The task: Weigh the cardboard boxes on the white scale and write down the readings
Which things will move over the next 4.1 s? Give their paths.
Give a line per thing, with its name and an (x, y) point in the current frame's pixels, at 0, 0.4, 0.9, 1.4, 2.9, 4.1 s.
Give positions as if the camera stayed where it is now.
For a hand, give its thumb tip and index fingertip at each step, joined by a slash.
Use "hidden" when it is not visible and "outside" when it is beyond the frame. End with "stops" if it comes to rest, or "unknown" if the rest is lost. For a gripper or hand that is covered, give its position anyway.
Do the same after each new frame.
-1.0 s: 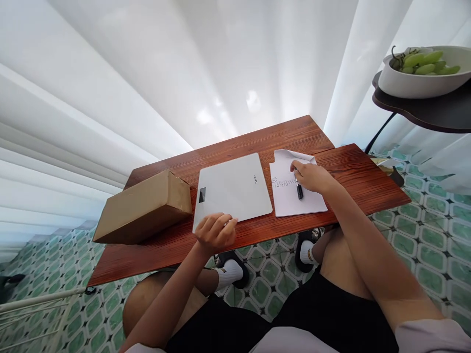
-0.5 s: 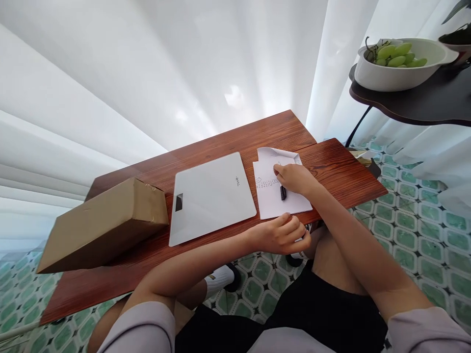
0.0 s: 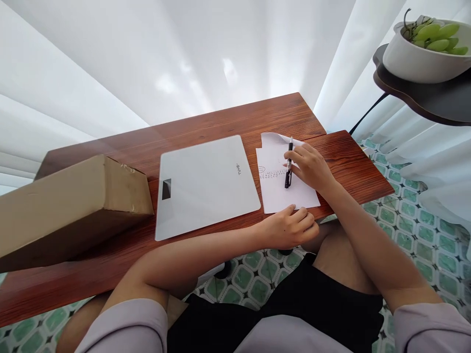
black pen: (289, 164) (306, 170) (305, 167) (305, 165) (305, 165) (283, 178)
right hand: (288, 161)/(285, 163) (278, 165)/(289, 171) (279, 166)/(290, 174) (281, 166)/(290, 175) (279, 165)/(291, 174) (288, 162)/(280, 162)

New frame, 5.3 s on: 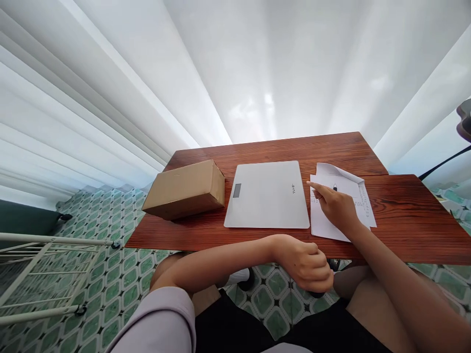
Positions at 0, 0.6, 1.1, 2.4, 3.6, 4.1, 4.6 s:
brown cardboard box: (186, 189) (186, 189) (186, 189) (196, 189) (192, 188) (186, 183) (195, 174)
left hand: (329, 281)/(329, 271) (223, 210)/(230, 205) (143, 205)/(119, 192) (143, 199)/(147, 192) (149, 200)/(149, 189) (145, 201)/(139, 188) (151, 196)/(146, 180)
right hand: (319, 192)/(308, 182) (326, 187)/(323, 182) (320, 186)/(320, 180) (213, 186)/(216, 172) (195, 193)/(209, 179) (191, 195)/(204, 176) (206, 191)/(218, 169)

